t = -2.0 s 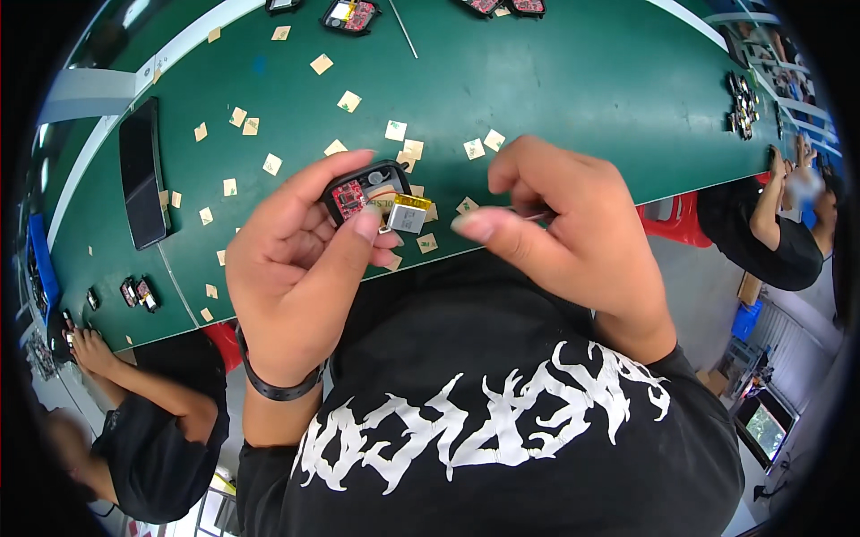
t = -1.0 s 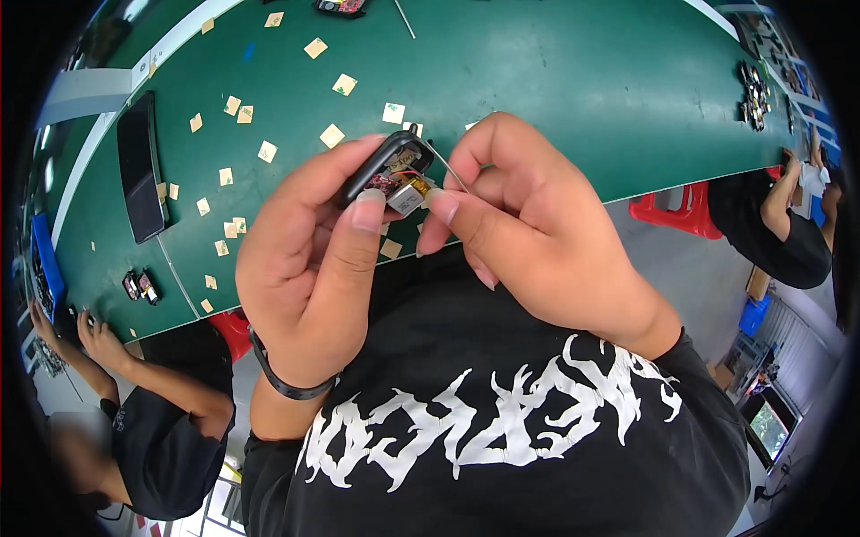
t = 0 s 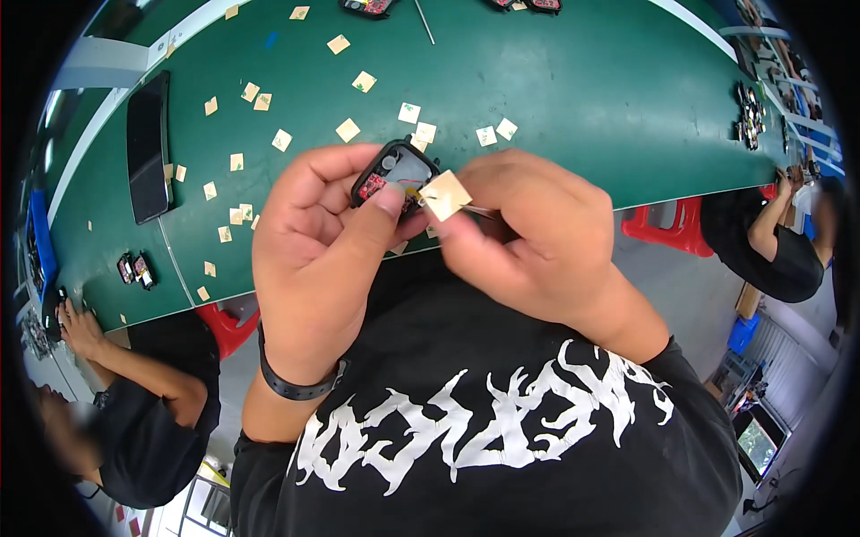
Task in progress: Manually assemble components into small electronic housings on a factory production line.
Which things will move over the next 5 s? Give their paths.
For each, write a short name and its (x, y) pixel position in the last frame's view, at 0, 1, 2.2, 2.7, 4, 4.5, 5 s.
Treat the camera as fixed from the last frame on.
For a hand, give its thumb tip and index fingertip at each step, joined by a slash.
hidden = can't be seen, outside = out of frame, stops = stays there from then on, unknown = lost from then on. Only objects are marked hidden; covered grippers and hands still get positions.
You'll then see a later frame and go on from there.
black housing with red circuit board and battery: (394, 179) (419, 188) (365, 234) (376, 234) (350, 262) (251, 248) (126, 267)
metal tweezers: (484, 212) (516, 193) (410, 269) (404, 279) (424, 315) (458, 187) (411, 193)
square tan adhesive backing paper: (445, 195) (512, 159) (388, 265) (387, 274) (403, 314) (431, 204) (361, 3)
left hand: (384, 193)/(379, 149) (416, 225)/(413, 179) (358, 244)/(381, 213) (360, 242)/(386, 214) (343, 274)/(357, 227) (248, 258)/(236, 228) (134, 266)/(117, 259)
right hand: (442, 215)/(451, 188) (449, 198)/(454, 189) (417, 254)/(407, 241) (421, 254)/(407, 237) (384, 283)/(370, 255) (398, 193)/(386, 133) (376, 23)/outside

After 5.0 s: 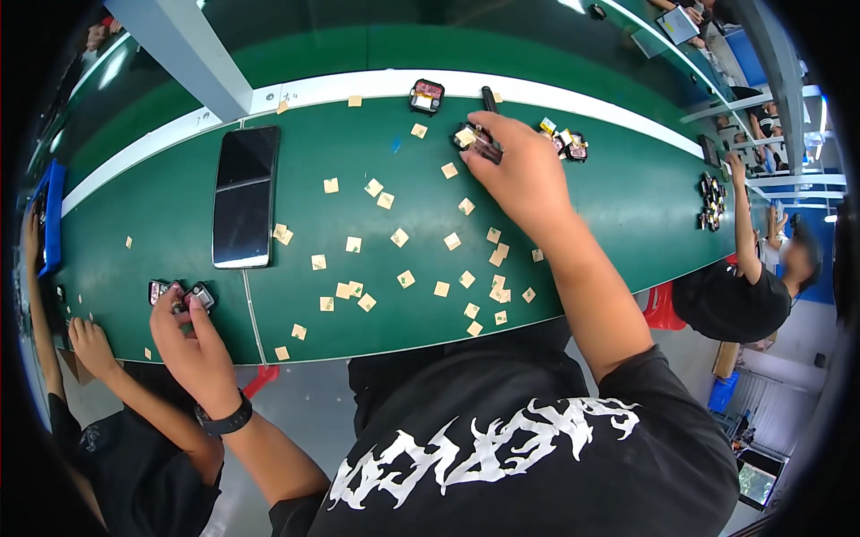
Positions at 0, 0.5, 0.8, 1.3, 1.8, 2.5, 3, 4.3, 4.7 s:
black housing with red circuit board and battery: (180, 302) (159, 297) stops
black housing with red circuit board and battery: (477, 141) (434, 277) (415, 292) (377, 128) (365, 106) stops
black housing with red circuit board and battery: (552, 138) (552, 138) (552, 138) (549, 140) (508, 265) (478, 292) (485, 294) (475, 308) (472, 308)
metal tweezers: (518, 292) (492, 294) (575, 241) (554, 250) (529, 260) (522, 305) (532, 295) (536, 306) (530, 302)
square tan adhesive backing paper: (465, 137) (459, 286) (561, 222) hidden hidden hidden hidden hidden hidden
left hand: (191, 304)/(171, 290) (430, 297)/(441, 250) (408, 281)/(421, 267) (384, 126)/(367, 114) (483, 240)/(497, 218) (489, 292)/(492, 271) (487, 297)/(493, 279) (477, 313)/(478, 269) (473, 317)/(474, 269)
right hand: (474, 157)/(479, 121) (465, 303)/(466, 267) (556, 241)/(561, 237) (541, 162)/(559, 129) (506, 292)/(519, 242) (539, 306)/(550, 301) (519, 298)/(540, 297) (512, 317)/(508, 291) (505, 314)/(504, 298)

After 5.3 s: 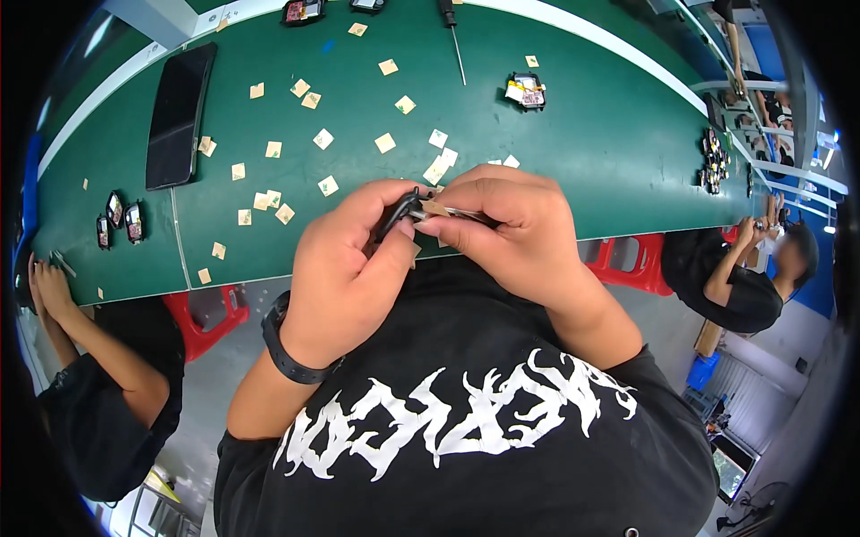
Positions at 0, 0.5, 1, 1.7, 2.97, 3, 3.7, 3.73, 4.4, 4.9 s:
black housing with red circuit board and battery: (399, 217) (400, 221) (388, 236) (345, 250) (354, 274) (356, 274) (365, 284) (365, 283) (146, 261) (154, 248)
black housing with red circuit board and battery: (527, 91) (527, 91) (527, 91) (527, 91) (527, 91) (527, 91) (527, 91) (527, 91) (526, 92) (486, 172)
metal tweezers: (470, 215) (474, 202) (526, 148) (574, 100) (373, 310) (374, 309) (375, 311) (375, 311) (553, 101) (523, 167)
square tan adhesive backing paper: (435, 208) (465, 173) (439, 165) hidden hidden hidden hidden hidden hidden hidden
left hand: (407, 226)/(420, 198) (408, 240)/(421, 196) (383, 240)/(397, 195) (340, 259)/(353, 214) (325, 302)/(343, 220) (325, 302)/(344, 221) (333, 306)/(366, 236) (334, 306)/(366, 236) (149, 265)/(138, 245) (405, 207)/(385, 141)
right hand: (433, 221)/(437, 211) (419, 217)/(443, 216) (413, 213)/(422, 201) (545, 99)/(571, 80) (433, 307)/(413, 283) (434, 309)/(414, 283) (435, 326)/(418, 304) (435, 323)/(417, 302) (530, 118)/(549, 83) (488, 199)/(505, 147)

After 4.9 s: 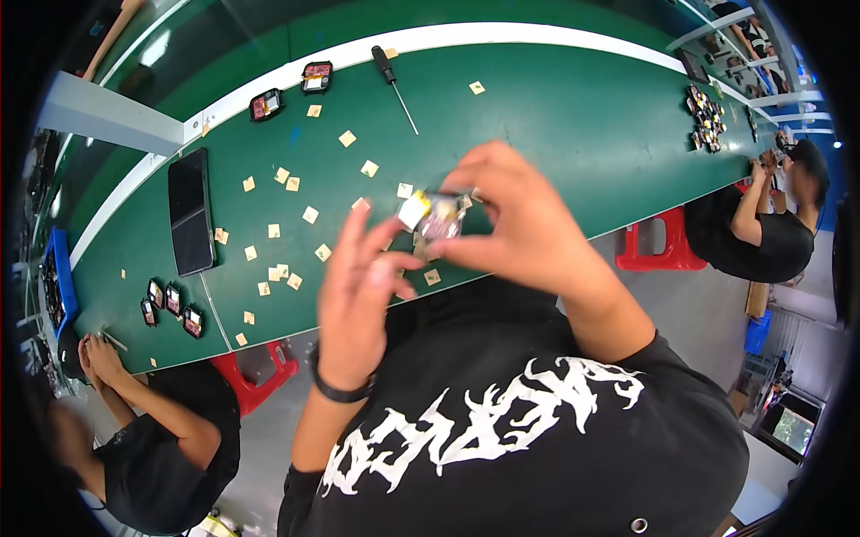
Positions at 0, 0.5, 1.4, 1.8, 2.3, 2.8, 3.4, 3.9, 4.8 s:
black housing with red circuit board and battery: (438, 216) (385, 250) (402, 261) (399, 282) (408, 279) (409, 271) (412, 268) (398, 287) (334, 348)
metal tweezers: (476, 199) (443, 241) (470, 243) (444, 268) (444, 262) (455, 268) (478, 251) (446, 253) (380, 337)
square tan adhesive backing paper: hidden hidden hidden (406, 275) (414, 266) (472, 261) (477, 228) (428, 233) hidden
left hand: (376, 263)/(354, 209) (394, 266)/(372, 229) (409, 272)/(400, 238) (423, 283)/(416, 240) (420, 285)/(427, 257) (412, 279)/(416, 250) (413, 288)/(419, 244) (393, 302)/(411, 261) (336, 359)/(348, 318)
right hand: (451, 238)/(456, 186) (440, 264)/(434, 255) (455, 257)/(465, 239) (433, 283)/(416, 262) (434, 282)/(418, 254) (444, 278)/(450, 268) (433, 271)/(431, 255) (402, 286)/(406, 263) (360, 352)/(341, 339)

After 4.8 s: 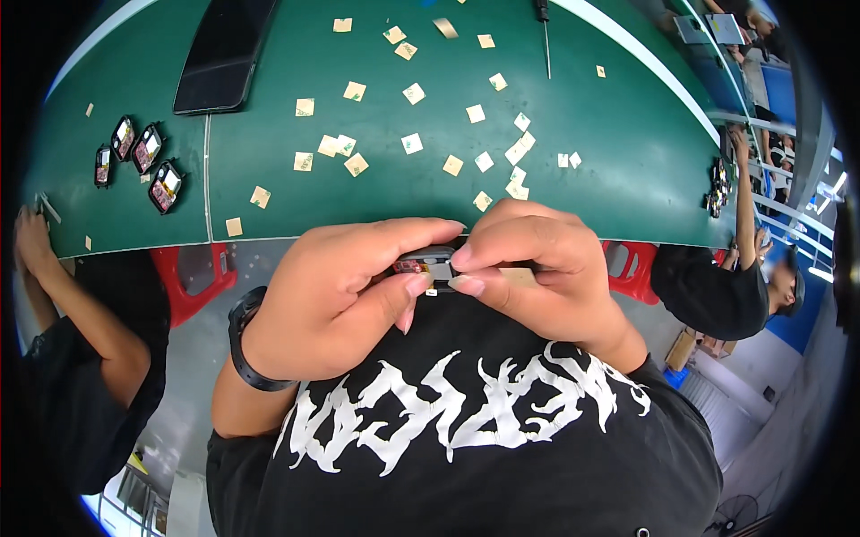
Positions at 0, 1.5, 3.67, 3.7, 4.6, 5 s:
metal tweezers: (517, 267) (530, 193) (536, 174) (536, 161) hidden hidden
pile of black housings with batteries: (719, 188) (719, 188) (569, 80) (570, 80) (560, 79) (560, 79)
left hand: (412, 283)/(449, 233) (530, 209)/(518, 195) (530, 185)/(517, 194) (528, 182)/(516, 194) (559, 209)/(573, 182) (566, 170)/(562, 157)
right hand: (466, 280)/(459, 256) (666, 178)/(685, 150) (541, 45)/(564, 24) (547, 45)/(567, 22) (634, 210)/(615, 201) (609, 224)/(588, 227)

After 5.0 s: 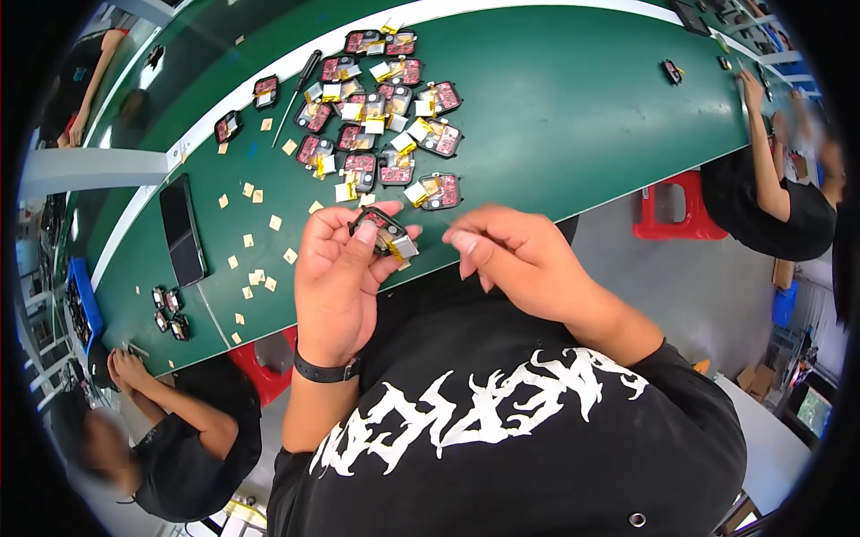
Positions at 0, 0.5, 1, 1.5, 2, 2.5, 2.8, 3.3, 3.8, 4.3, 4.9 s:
black housing with red circuit board and battery: (380, 231) (374, 230) (366, 230) (368, 229) (371, 235) (369, 225) (382, 233) (391, 248) (395, 245) (392, 275) (363, 297)
metal tweezers: hidden (439, 226) (457, 278) (454, 280) (433, 236) (453, 235) (453, 224) (441, 237) (453, 232) (444, 247) (392, 321)
left hand: (366, 227)/(367, 214) (358, 251)/(337, 232) (353, 246)/(333, 234) (360, 247)/(335, 241) (370, 252)/(336, 255) (359, 238)/(348, 233) (384, 243)/(372, 206) (396, 253)/(390, 235) (391, 262)/(392, 239) (375, 276)/(391, 244) (373, 313)/(376, 266)
right hand: (461, 239)/(455, 248) (427, 247)/(437, 280) (422, 251)/(425, 280) (417, 261)/(421, 289) (419, 259)/(423, 283) (432, 255)/(432, 236) (417, 244)/(421, 217) (422, 252)/(426, 244) (415, 251)/(431, 246) (406, 279)/(414, 251) (408, 303)/(385, 297)

